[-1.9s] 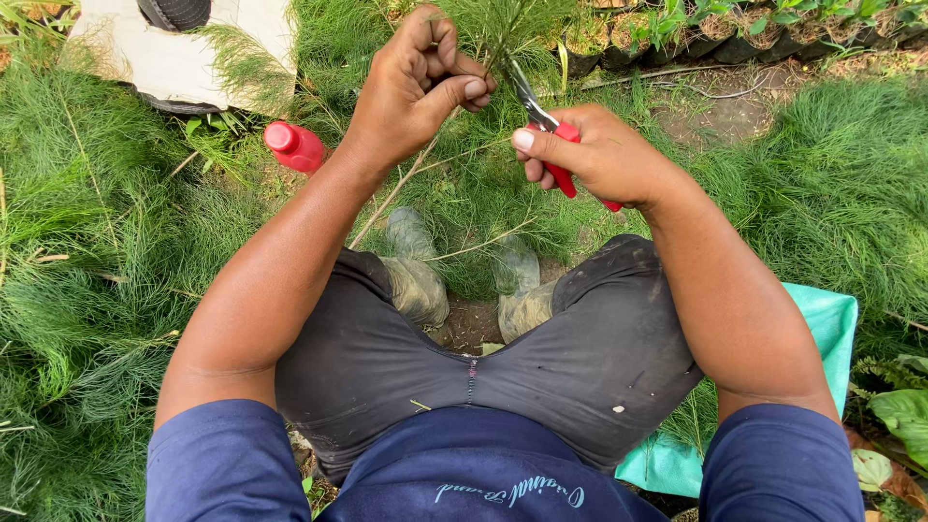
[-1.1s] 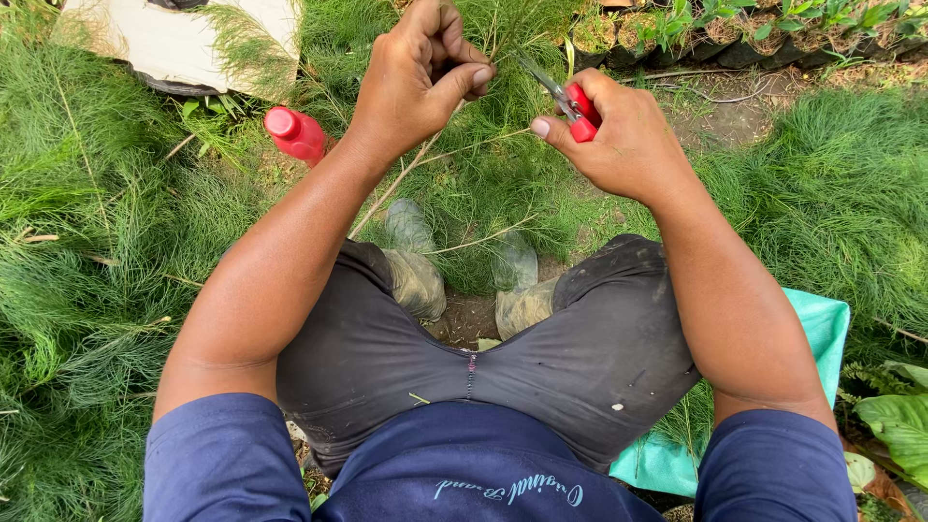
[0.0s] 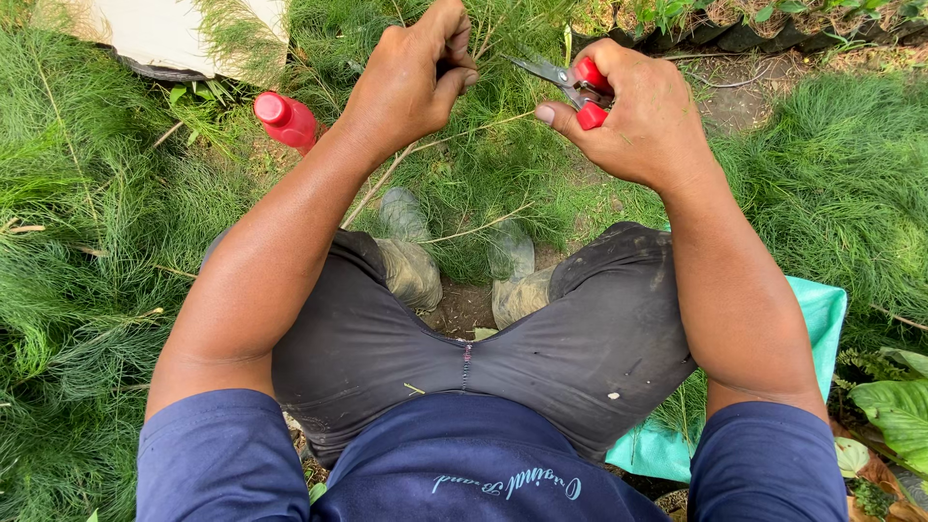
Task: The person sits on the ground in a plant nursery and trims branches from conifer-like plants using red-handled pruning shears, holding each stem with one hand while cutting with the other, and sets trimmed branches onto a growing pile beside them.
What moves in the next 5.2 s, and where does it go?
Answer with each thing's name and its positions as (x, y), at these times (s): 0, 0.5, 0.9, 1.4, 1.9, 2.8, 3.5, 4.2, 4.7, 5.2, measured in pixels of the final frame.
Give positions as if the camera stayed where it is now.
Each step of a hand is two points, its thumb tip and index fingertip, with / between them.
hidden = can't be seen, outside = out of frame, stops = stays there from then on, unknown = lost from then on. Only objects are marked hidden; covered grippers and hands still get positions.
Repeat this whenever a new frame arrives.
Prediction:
red-handled pruning shears: (579, 88) (626, 57) (589, 55) (605, 68) (540, 68) (567, 64) (527, 65) (550, 26) (570, 44) (531, 39)
feathery green conifer sprig: (478, 23) (442, 10) (473, 12) outside (431, 3) (456, 16) (456, 17) (457, 18) (471, 22) (443, 28)
left hand: (469, 71)/(450, 46) (444, 24)/(435, 19) (465, 38)/(470, 19) (439, 19)/(442, 10) (433, 38)/(435, 30) (443, 66)/(446, 59) (436, 74)/(444, 64) (445, 83)/(452, 70) (454, 93)/(459, 86) (451, 116)/(458, 108)
right hand: (540, 115)/(586, 80) (579, 73)/(602, 80) (507, 83)/(550, 54) (557, 80)/(561, 67) (512, 61)/(500, 59) (558, 26)/(530, 58) (489, 72)/(511, 7) (518, 37)/outside (540, 25)/(553, 8) (504, 44)/outside

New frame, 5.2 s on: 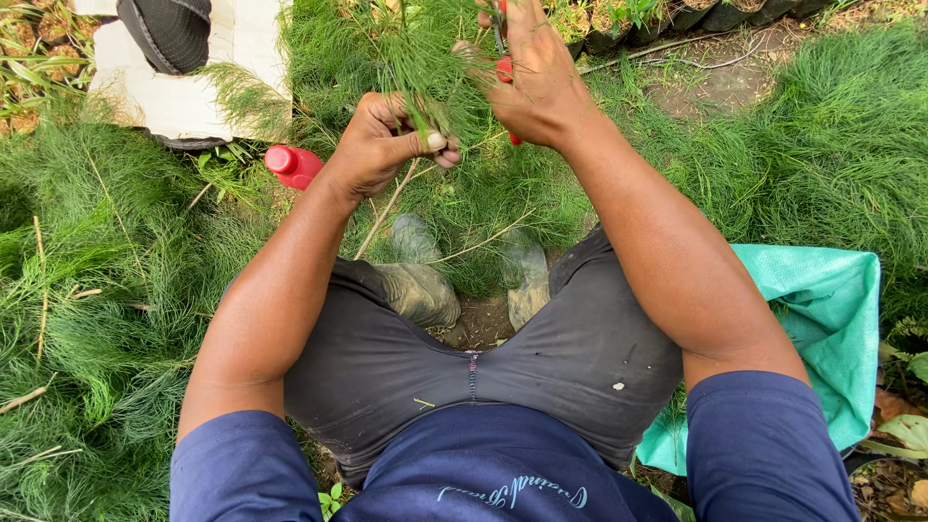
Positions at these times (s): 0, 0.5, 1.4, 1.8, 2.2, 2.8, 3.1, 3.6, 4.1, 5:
red-handled pruning shears: (505, 55) (529, 36) (513, 123) (498, 67) (524, 48) (502, 39) (547, 43) (536, 57) hidden hidden
feathery green conifer sprig: (420, 61) (451, 65) (395, 43) (415, 45) (436, 41) (422, 47) (411, 47) (426, 64) (456, 69) (459, 69)
left hand: (440, 139)/(445, 130) (450, 148)/(456, 143) (395, 69)/(398, 60) (417, 86)/(421, 80) (430, 86)/(436, 83) (421, 85)/(427, 82) (410, 84)/(417, 80) (419, 109)/(424, 109) (443, 124)/(449, 124) (437, 111)/(445, 109)
right hand: (480, 64)/outside (517, 34)/(517, 13) (485, 137)/(521, 121) (461, 65)/(500, 73) (491, 42)/(510, 54) (464, 62)/(523, 12) (511, 21)/(526, 30) (522, 6)/(518, 40) unknown

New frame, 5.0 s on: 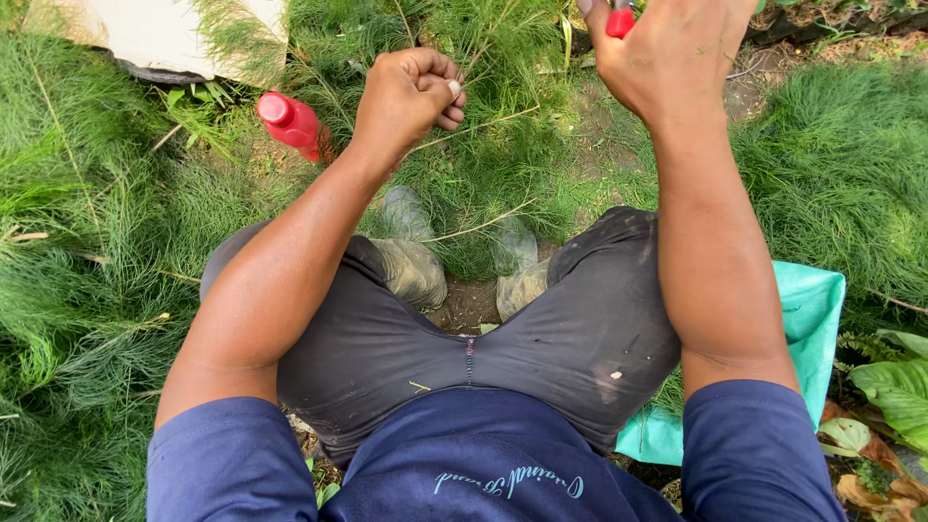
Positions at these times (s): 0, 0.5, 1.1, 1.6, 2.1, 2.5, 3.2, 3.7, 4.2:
red-handled pruning shears: hidden hidden (599, 48) (557, 54) (560, 49) (554, 60) (570, 71) (805, 320) (724, 439)
feathery green conifer sprig: (481, 41) (482, 47) (441, 24) (454, 33) (465, 40) (462, 33) (535, 41) (745, 336) hidden
left hand: (452, 82)/(461, 82) (448, 95)/(457, 96) (430, 66)/(432, 66) (444, 87)/(449, 84) (452, 90)/(456, 87) (450, 79)/(456, 74) (509, 84)/(514, 73) (375, 72)/(374, 53) (372, 88)/(365, 73)

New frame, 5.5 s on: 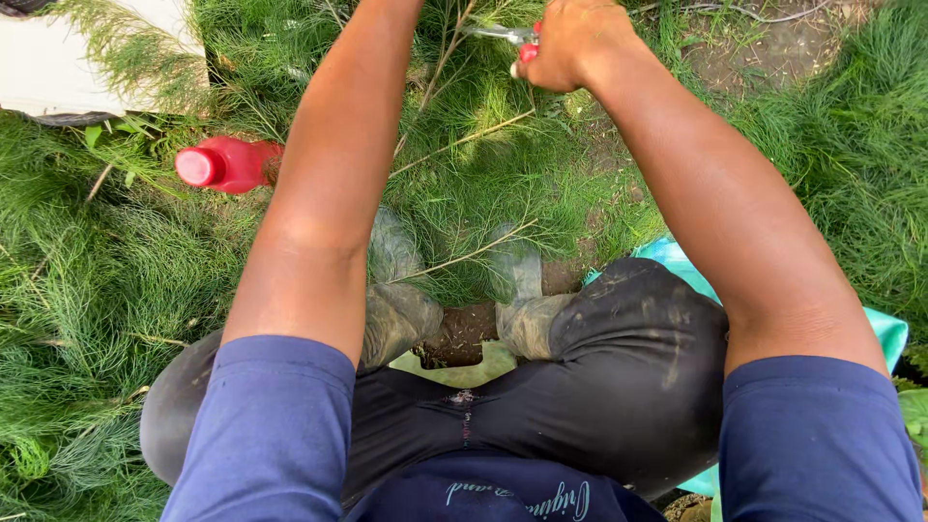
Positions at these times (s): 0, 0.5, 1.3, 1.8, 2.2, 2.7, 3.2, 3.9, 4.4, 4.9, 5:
red-handled pruning shears: (525, 41) (551, 94) (573, 289) (523, 215) (519, 200) (527, 174) (524, 184) (531, 219) (534, 208) (534, 199) (533, 207)
feathery green conifer sprig: hidden hidden (427, 35) (435, 64) (391, 78) (363, 94) (393, 107) (415, 161) (389, 146) (394, 144) (382, 139)
right hand: (514, 66)/(561, 43) (526, 118)/(561, 91) (553, 342)/(519, 314) (485, 231)/(510, 251) (472, 210)/(524, 237) (493, 191)/(552, 174) (487, 196)/(553, 202) (492, 250)/(554, 226) (494, 234)/(549, 217) (496, 224)/(550, 213) (492, 237)/(523, 196)

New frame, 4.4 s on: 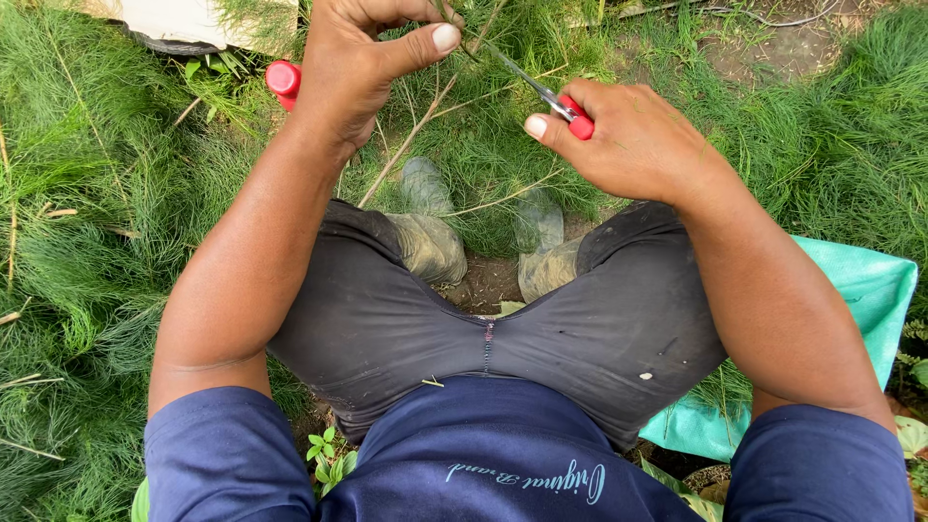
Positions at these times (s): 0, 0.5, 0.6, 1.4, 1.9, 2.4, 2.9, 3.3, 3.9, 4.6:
red-handled pruning shears: (567, 112) (567, 111) (565, 115) (621, 64) (525, 117) (637, 54) (561, 46) (549, 7) outside outside
feathery green conifer sprig: (455, 20) (460, 19) (451, 12) (463, 12) (456, 18) (468, 15) outside outside outside outside
left hand: (456, 45)/(447, 30) (457, 34)/(446, 30) (453, 30)/(442, 26) (473, 48)/(473, 43) (434, 66)/(440, 44) (438, 61)/(442, 45) (390, 12)/(404, 1) (445, 46)/(451, 32) (466, 39)/(468, 30) (477, 48)/(478, 46)
right hand: (531, 128)/(578, 130) (532, 127)/(579, 133) (528, 132)/(556, 115) (610, 21)/(580, 60) (495, 124)/(499, 121) outside/(603, 41) (526, 72)/(577, 18) (529, 40)/outside (579, 7)/outside outside

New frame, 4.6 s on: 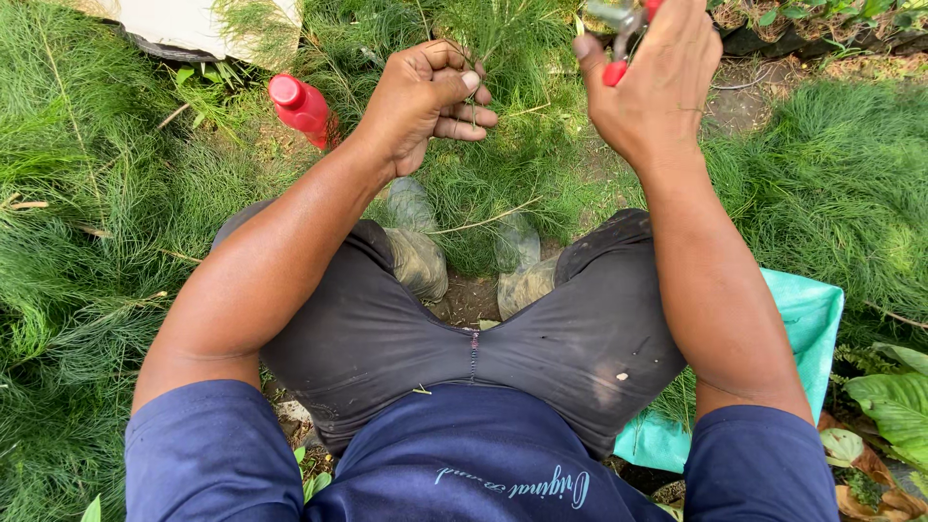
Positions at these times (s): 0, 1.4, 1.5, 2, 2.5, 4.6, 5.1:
red-handled pruning shears: (628, 29) (567, 73) (556, 67) (607, 41) (624, 48) hidden hidden
feathery green conifer sprig: (486, 32) (461, 29) (459, 29) (464, 34) (474, 37) (485, 56) (491, 56)
left hand: (475, 78)/(476, 77) (452, 62)/(451, 60) (450, 63)/(450, 60) (455, 63)/(452, 59) (465, 72)/(463, 72) (472, 103)/(477, 104) (481, 102)/(483, 104)
right hand: (591, 42)/outside (532, 79)/(586, 30) (517, 83)/(570, 33) (580, 60)/(632, 25) (582, 26)/(636, 2) unknown

